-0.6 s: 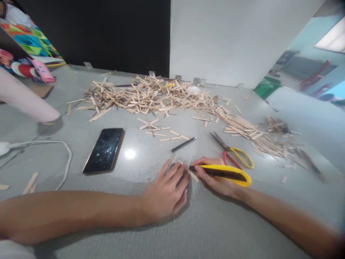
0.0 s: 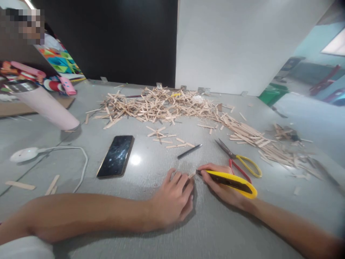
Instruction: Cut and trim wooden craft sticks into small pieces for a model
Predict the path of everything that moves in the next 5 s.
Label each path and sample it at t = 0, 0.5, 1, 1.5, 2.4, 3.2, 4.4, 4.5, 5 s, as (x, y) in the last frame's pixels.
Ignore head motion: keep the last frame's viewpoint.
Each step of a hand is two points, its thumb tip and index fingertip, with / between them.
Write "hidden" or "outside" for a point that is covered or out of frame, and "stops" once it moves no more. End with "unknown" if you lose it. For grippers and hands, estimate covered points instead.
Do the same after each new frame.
left hand: (191, 197)/(193, 183) (192, 199)/(195, 186) (195, 204)/(197, 195) (193, 202)/(196, 190) (193, 201)/(198, 187) (192, 199)/(197, 183) (193, 200)/(200, 182) (194, 201)/(201, 182) (195, 205)/(205, 184)

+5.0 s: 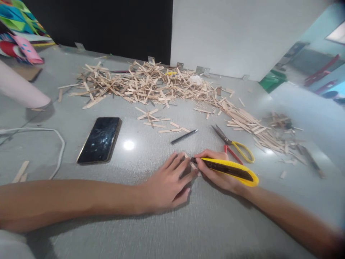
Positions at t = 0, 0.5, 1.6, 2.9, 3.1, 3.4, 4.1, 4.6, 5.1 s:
yellow utility knife: (227, 169) (226, 170) (224, 171) (226, 171) (227, 171) (226, 171) (226, 175) (226, 177) (228, 177)
left hand: (188, 189)/(198, 169) (187, 188)/(200, 169) (188, 191)/(200, 174) (189, 195)/(200, 175) stops
right hand: (197, 159)/(195, 163) (196, 160)/(194, 162) (195, 160)/(195, 168) (195, 160)/(197, 166) (195, 159)/(196, 166) (194, 160)/(195, 165) (195, 163)/(194, 167) (196, 164)/(197, 168) (197, 164)/(199, 171)

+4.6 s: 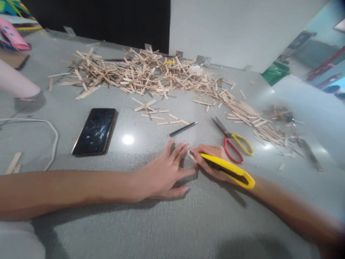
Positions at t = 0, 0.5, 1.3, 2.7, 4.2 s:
yellow utility knife: (225, 168) (227, 169) (227, 165) (224, 163) (222, 161)
right hand: (195, 156)/(195, 161) (196, 156)/(198, 163) (196, 153)/(197, 158) (195, 153)/(193, 155) (193, 154)/(192, 154)

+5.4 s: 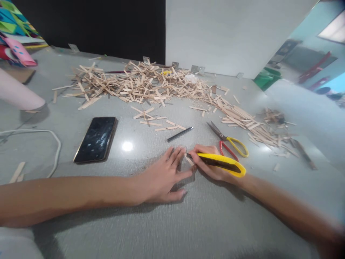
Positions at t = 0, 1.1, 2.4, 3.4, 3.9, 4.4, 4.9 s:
yellow utility knife: (218, 163) (230, 153) (218, 158) (203, 154) (208, 144) (212, 149) (202, 160)
wooden craft stick: (189, 160) (188, 162) (181, 151) (176, 160) (179, 163) (180, 161) (180, 159)
left hand: (185, 193)/(196, 169) (182, 178)/(190, 163) (189, 146)/(182, 154) (177, 157)/(175, 160) (175, 164)/(176, 165) (174, 160)/(170, 167) (173, 157)/(168, 165)
right hand: (190, 155)/(197, 163) (202, 143)/(198, 147) (206, 158)/(201, 135) (200, 155)/(206, 165) (222, 120)/(201, 139) (204, 143)/(204, 153) (199, 162)/(198, 162)

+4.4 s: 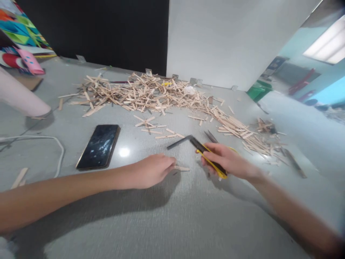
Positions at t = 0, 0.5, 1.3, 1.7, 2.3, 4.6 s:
yellow utility knife: (209, 158) (200, 167) (201, 165) (204, 155) (208, 147) (209, 146)
wooden craft stick: (179, 168) (179, 166) (178, 163) (174, 140) hidden hidden
left hand: (173, 167)/(169, 174) (173, 164)/(167, 172) (171, 159)/(167, 167) (168, 146)/(167, 152) (155, 159)/(183, 142) (153, 168)/(158, 169)
right hand: (202, 152)/(202, 161) (197, 169)/(196, 170) (198, 165)/(195, 165) (202, 155)/(200, 156) (205, 149)/(201, 146) (205, 148)/(204, 147)

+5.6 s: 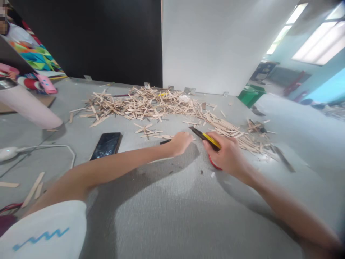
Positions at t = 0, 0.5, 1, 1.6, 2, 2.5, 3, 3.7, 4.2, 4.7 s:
yellow utility knife: (208, 139) (198, 158) (193, 164) (192, 166) (193, 166) (192, 163) (189, 167) (191, 163) (189, 165) (188, 167)
left hand: (195, 149)/(196, 142) (171, 163)/(170, 168) (171, 164)/(166, 169) (171, 165)/(164, 171) stops
right hand: (205, 141)/(202, 140) (196, 159)/(197, 162) (190, 166)/(191, 168) (193, 166)/(194, 168) (189, 166)/(196, 167) (193, 163)/(196, 166) (196, 163)/(195, 167) (192, 164)/(195, 166) (196, 161)/(195, 165) (196, 161)/(194, 165)

